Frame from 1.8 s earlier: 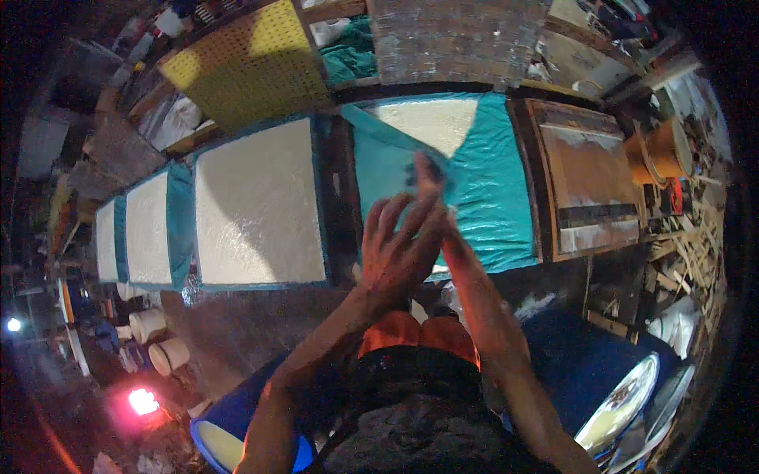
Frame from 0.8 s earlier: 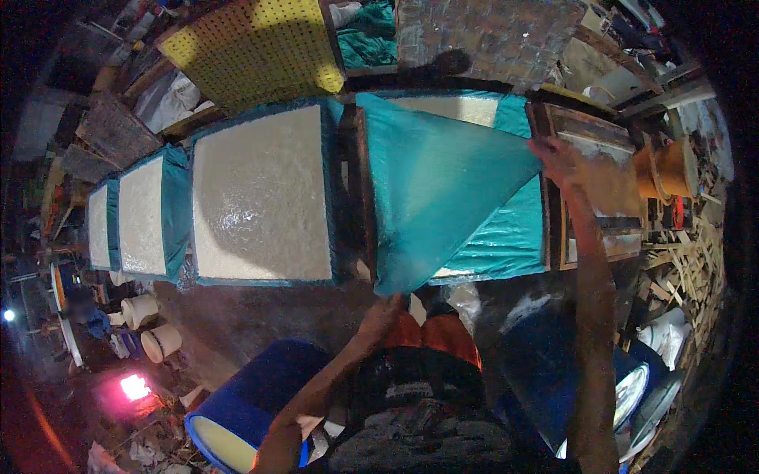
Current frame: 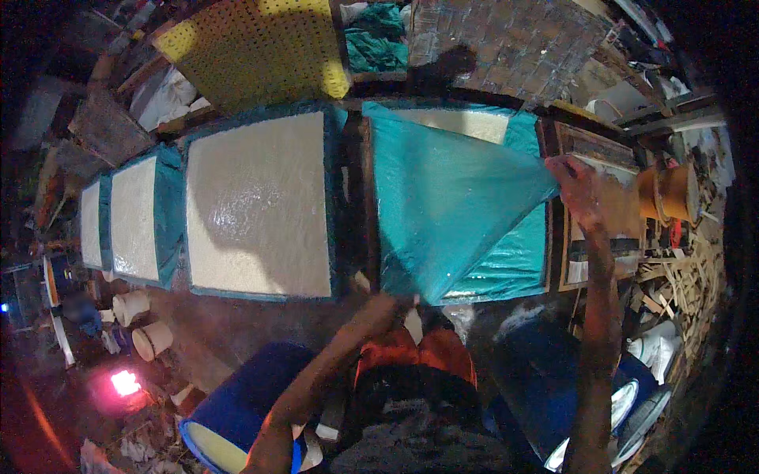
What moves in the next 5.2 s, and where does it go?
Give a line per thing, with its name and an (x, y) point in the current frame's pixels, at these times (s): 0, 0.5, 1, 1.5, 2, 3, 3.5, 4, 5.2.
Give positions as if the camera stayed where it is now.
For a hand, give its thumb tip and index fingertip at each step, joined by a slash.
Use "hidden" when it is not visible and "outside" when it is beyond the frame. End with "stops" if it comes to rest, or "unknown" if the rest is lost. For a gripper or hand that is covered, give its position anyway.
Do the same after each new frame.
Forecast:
teal straining cloth: (454, 204) (459, 197) (461, 201) (475, 201) (463, 203) (467, 250) (476, 266) (470, 215) (458, 198)
left hand: (409, 294)/(407, 295) (351, 90)/(355, 94) (384, 84)/(379, 83) (390, 188)/(389, 178) (405, 297)/(402, 289) (390, 346)/(386, 345) (374, 339)/(366, 333) (367, 246)/(362, 240) (384, 246)/(380, 238)
right hand: (551, 165)/(553, 165) (558, 187)/(557, 189) (554, 178)/(551, 180) (551, 212)/(552, 208) (491, 369)/(491, 362) (455, 378)/(451, 367) (480, 416)/(474, 413) (486, 142)/(486, 136) (461, 94)/(457, 91)

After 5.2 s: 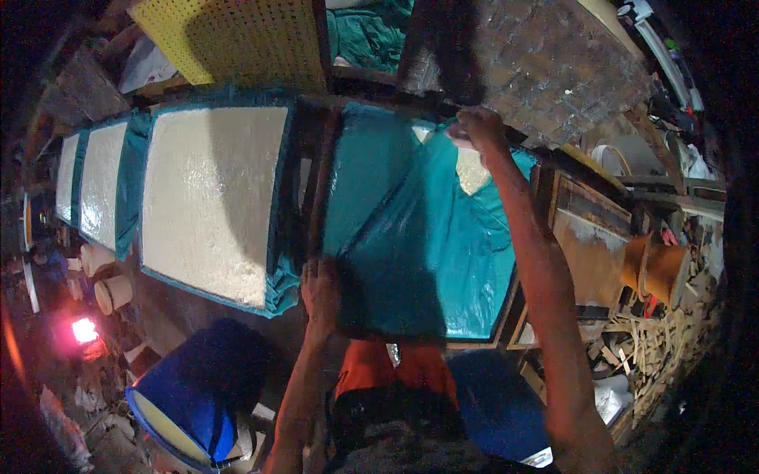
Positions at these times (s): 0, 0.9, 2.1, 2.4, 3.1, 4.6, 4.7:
teal straining cloth: (421, 231) (425, 222) (435, 240) (436, 238) (434, 240) (438, 385) (438, 385)
wooden lid with woven underside: (528, 71) (528, 71) (528, 71) (528, 71) (528, 71) (511, 252) (498, 257)
left hand: (327, 268)/(325, 259) (418, 235)/(412, 221) (344, 127)/(362, 132) (344, 128)/(336, 142) (345, 155)/(339, 136) (328, 250)/(356, 236) (337, 243)/(377, 235)
right hand: (456, 114)/(453, 110) (458, 308)/(454, 297) (534, 239)/(524, 230) (475, 284)/(469, 284) (468, 300)/(468, 298) (488, 310)/(496, 288) (475, 332)/(485, 306)

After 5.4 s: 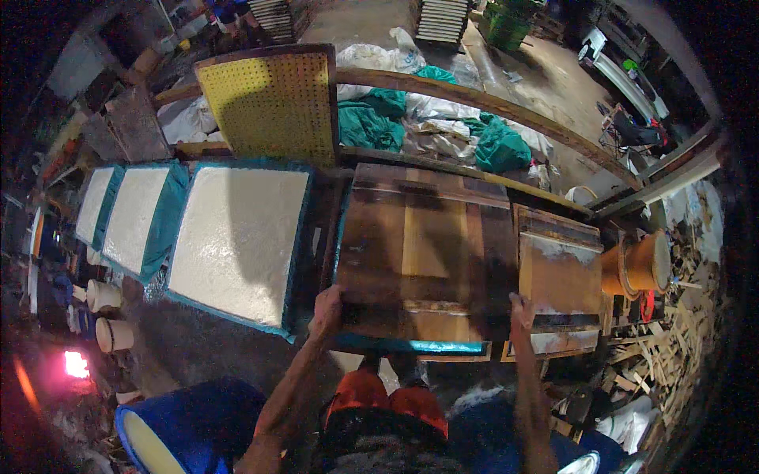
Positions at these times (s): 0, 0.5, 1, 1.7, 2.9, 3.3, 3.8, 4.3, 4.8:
wooden lid with woven underside: (427, 255) (426, 267) (411, 274) stops
teal straining cloth: (240, 243) (240, 243) (240, 243) (240, 243) (251, 238) (211, 249) (189, 260) (237, 257) (233, 250)
left hand: (336, 288)/(343, 296) (335, 305)/(337, 311) (290, 356)/(283, 344) (279, 438)/(280, 437) (210, 385)/(213, 384) (214, 338)/(215, 329) (260, 308)/(248, 276) (191, 246)/(202, 239) (175, 240)/(183, 235)
right hand: (511, 293)/(510, 297) (503, 315)/(506, 319) (472, 335)/(484, 317) (433, 314)/(436, 307) (335, 286)/(344, 285) (330, 286)/(343, 275) (252, 269)/(264, 256) (297, 324)/(302, 314) (283, 326)/(294, 325)

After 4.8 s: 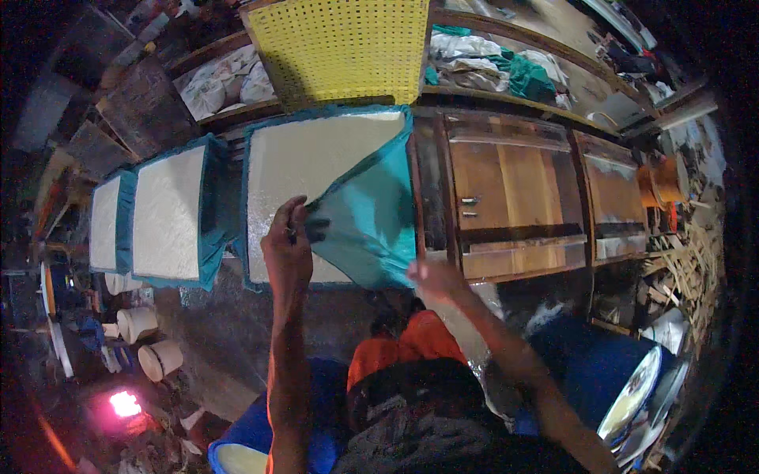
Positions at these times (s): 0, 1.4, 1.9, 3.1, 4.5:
teal straining cloth: (350, 207) (336, 202) (346, 207) (350, 208) (321, 205)
left hand: (299, 206)/(303, 198) (222, 220)/(228, 236) (249, 227)/(250, 238) (231, 204)/(240, 211) (272, 316)/(273, 310)
right hand: (410, 280)/(417, 276) (387, 131)/(382, 122) (449, 354)/(449, 351) (382, 407)/(388, 403) (354, 178)/(367, 170)

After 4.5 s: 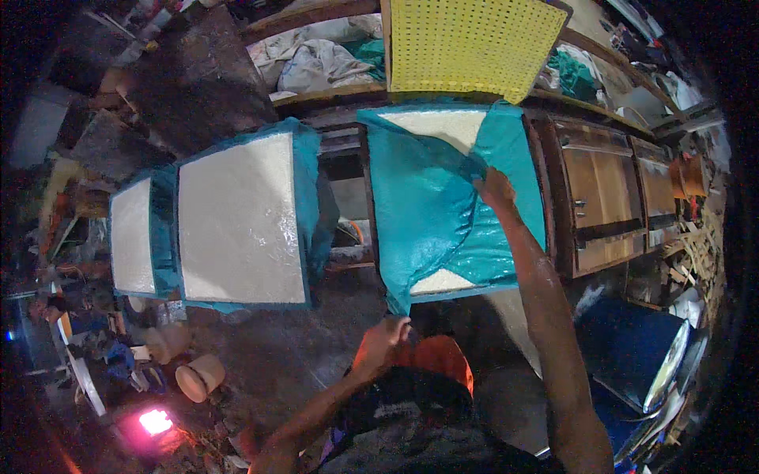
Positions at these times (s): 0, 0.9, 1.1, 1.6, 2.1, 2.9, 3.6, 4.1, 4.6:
teal straining cloth: (448, 204) (451, 192) (462, 191) (460, 202) (457, 203) (468, 217) (457, 249) (465, 207) (456, 199)
left hand: (403, 330)/(402, 323) (351, 105)/(344, 111) (358, 88)/(354, 94) (389, 85)/(384, 88) (397, 318)/(396, 315) (421, 331)/(412, 317) (399, 333)/(397, 329) (377, 262)/(388, 268) (390, 275)/(380, 259)
right hand: (479, 176)/(488, 169) (537, 158)/(537, 148) (560, 171)/(561, 158) (551, 186)/(550, 182) (521, 282)/(520, 277) (470, 334)/(465, 320) (469, 419)/(468, 412) (531, 131)/(529, 127) (451, 106)/(450, 106)

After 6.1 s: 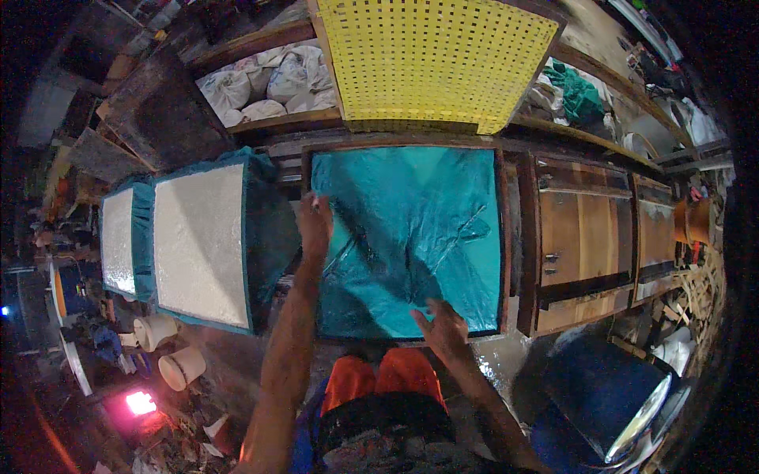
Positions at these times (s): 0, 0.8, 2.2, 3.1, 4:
teal straining cloth: (407, 241) (412, 241) (389, 272) (389, 272) hidden
wooden lid with yellow perforated underside: (433, 62) (433, 62) (397, 136) (410, 206) (412, 236)
left hand: (325, 197)/(316, 197) (322, 192)/(325, 182) (289, 330)/(284, 318) (329, 270)/(330, 270) (319, 291)/(318, 289)
right hand: (420, 313)/(429, 304) (419, 324)/(425, 319) (463, 158)/(448, 130) (525, 232)/(524, 236) (509, 288)/(509, 295)

